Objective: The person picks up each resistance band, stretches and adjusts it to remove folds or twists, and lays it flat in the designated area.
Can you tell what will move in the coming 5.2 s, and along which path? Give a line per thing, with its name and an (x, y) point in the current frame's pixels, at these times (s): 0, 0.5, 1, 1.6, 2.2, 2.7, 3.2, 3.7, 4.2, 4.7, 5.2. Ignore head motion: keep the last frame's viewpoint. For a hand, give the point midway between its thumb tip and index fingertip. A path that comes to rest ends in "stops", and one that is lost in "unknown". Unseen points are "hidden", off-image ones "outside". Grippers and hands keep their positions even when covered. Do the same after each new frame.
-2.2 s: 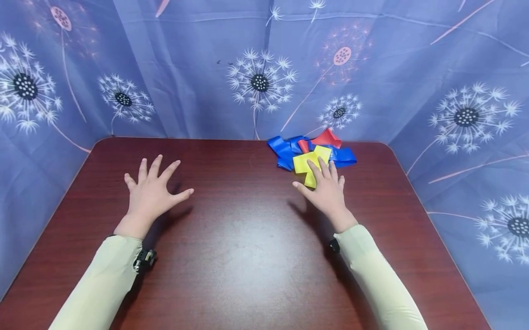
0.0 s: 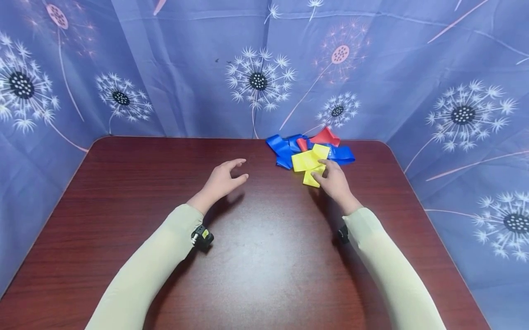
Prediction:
yellow resistance band: (311, 163) (311, 163) (311, 163) (310, 164) (305, 165) (303, 168) (297, 173) (295, 175) (286, 182) (283, 183) (280, 185)
left hand: (249, 168) (259, 168) (266, 168) (276, 171) (284, 161) (289, 163) (291, 167) (288, 178) (276, 188) (269, 196) (264, 198)
right hand: (319, 167) (324, 162) (325, 161) (325, 159) (315, 155) (306, 159) (300, 161) (301, 155) (310, 152) (313, 150) (316, 153)

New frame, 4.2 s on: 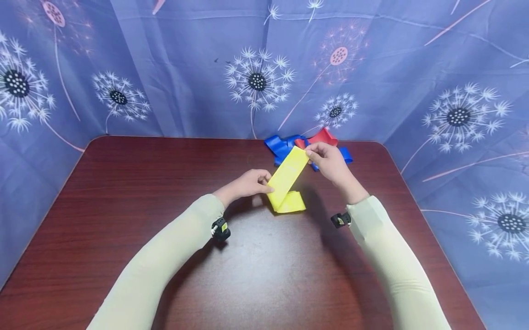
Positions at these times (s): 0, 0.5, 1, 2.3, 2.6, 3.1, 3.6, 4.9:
yellow resistance band: (285, 182) (282, 183) (279, 186) (266, 189) (267, 191) (260, 194) (252, 206) (249, 209)
left hand: (275, 189) (268, 196) (262, 198) (235, 197) (229, 197) (214, 195) (208, 195) (200, 207)
right hand: (309, 152) (312, 150) (315, 154) (320, 161) (321, 165) (315, 182) (305, 200) (303, 201)

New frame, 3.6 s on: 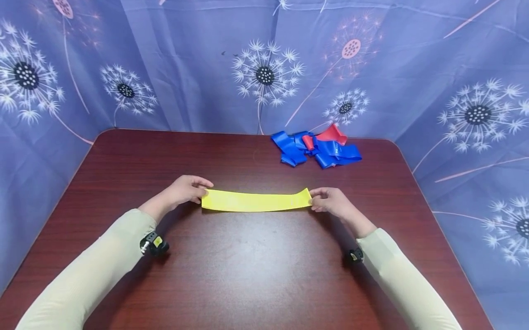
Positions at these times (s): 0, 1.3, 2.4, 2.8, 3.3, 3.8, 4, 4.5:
yellow resistance band: (257, 203) (254, 206) (252, 211) (251, 215) (250, 219) (249, 224) (249, 226) (249, 232)
left hand: (213, 190) (205, 202) (200, 211) (198, 215) (195, 219) (194, 223) (194, 225) (193, 230)
right hand: (312, 199) (310, 199) (310, 207) (309, 212) (309, 216) (309, 224) (310, 226) (310, 231)

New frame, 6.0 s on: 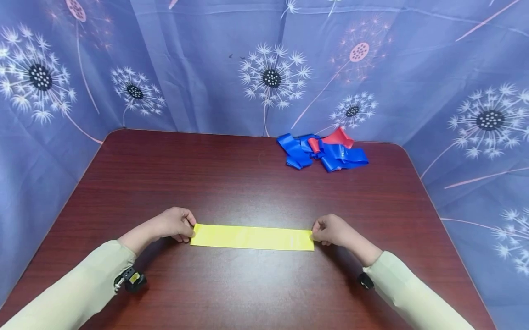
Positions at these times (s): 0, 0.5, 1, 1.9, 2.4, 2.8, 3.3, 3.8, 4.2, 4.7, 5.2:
left hand: (197, 234) (197, 234) (196, 231) (201, 202) (209, 190) (216, 185) (227, 181) (238, 170) (248, 165) (260, 164) (263, 165)
right hand: (316, 239) (316, 240) (317, 235) (323, 194) (326, 180) (330, 174) (335, 170) (340, 165) (342, 162) (345, 157) (346, 157)

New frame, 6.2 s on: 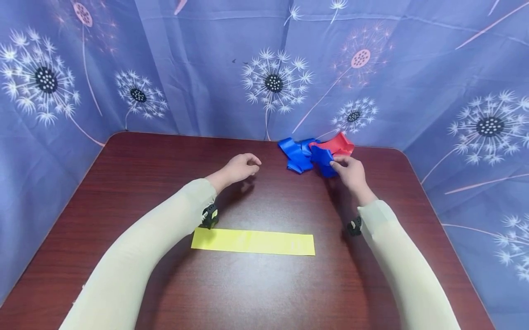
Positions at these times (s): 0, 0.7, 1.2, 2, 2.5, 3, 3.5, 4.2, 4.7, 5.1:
blue resistance band: (323, 161) (319, 165) (318, 162) (304, 164) (288, 173) (276, 182) (278, 183) (279, 185) (275, 186) (271, 188)
left hand: (261, 166) (274, 161) (286, 155) (294, 158) (279, 171) (268, 178) (258, 179) (246, 180) (240, 183) (236, 187)
right hand: (336, 161) (333, 160) (333, 153) (316, 159) (302, 173) (288, 182) (298, 176) (324, 170) (323, 173) (319, 174)

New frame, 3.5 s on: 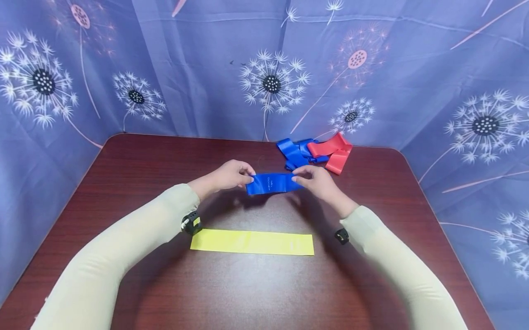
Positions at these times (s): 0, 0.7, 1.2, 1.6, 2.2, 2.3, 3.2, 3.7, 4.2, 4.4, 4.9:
blue resistance band: (277, 183) (278, 185) (273, 186) (269, 188) (258, 191) (256, 191) (250, 190) (249, 188) (248, 189) (247, 190) (252, 186)
left hand: (257, 179) (245, 180) (239, 184) (234, 187) (222, 188) (221, 188) (214, 183) (213, 181) (213, 180) (213, 183) (221, 186)
right hand: (297, 176) (322, 170) (321, 173) (317, 174) (302, 176) (299, 176) (262, 182) (256, 182) (255, 186) (255, 186) (271, 177)

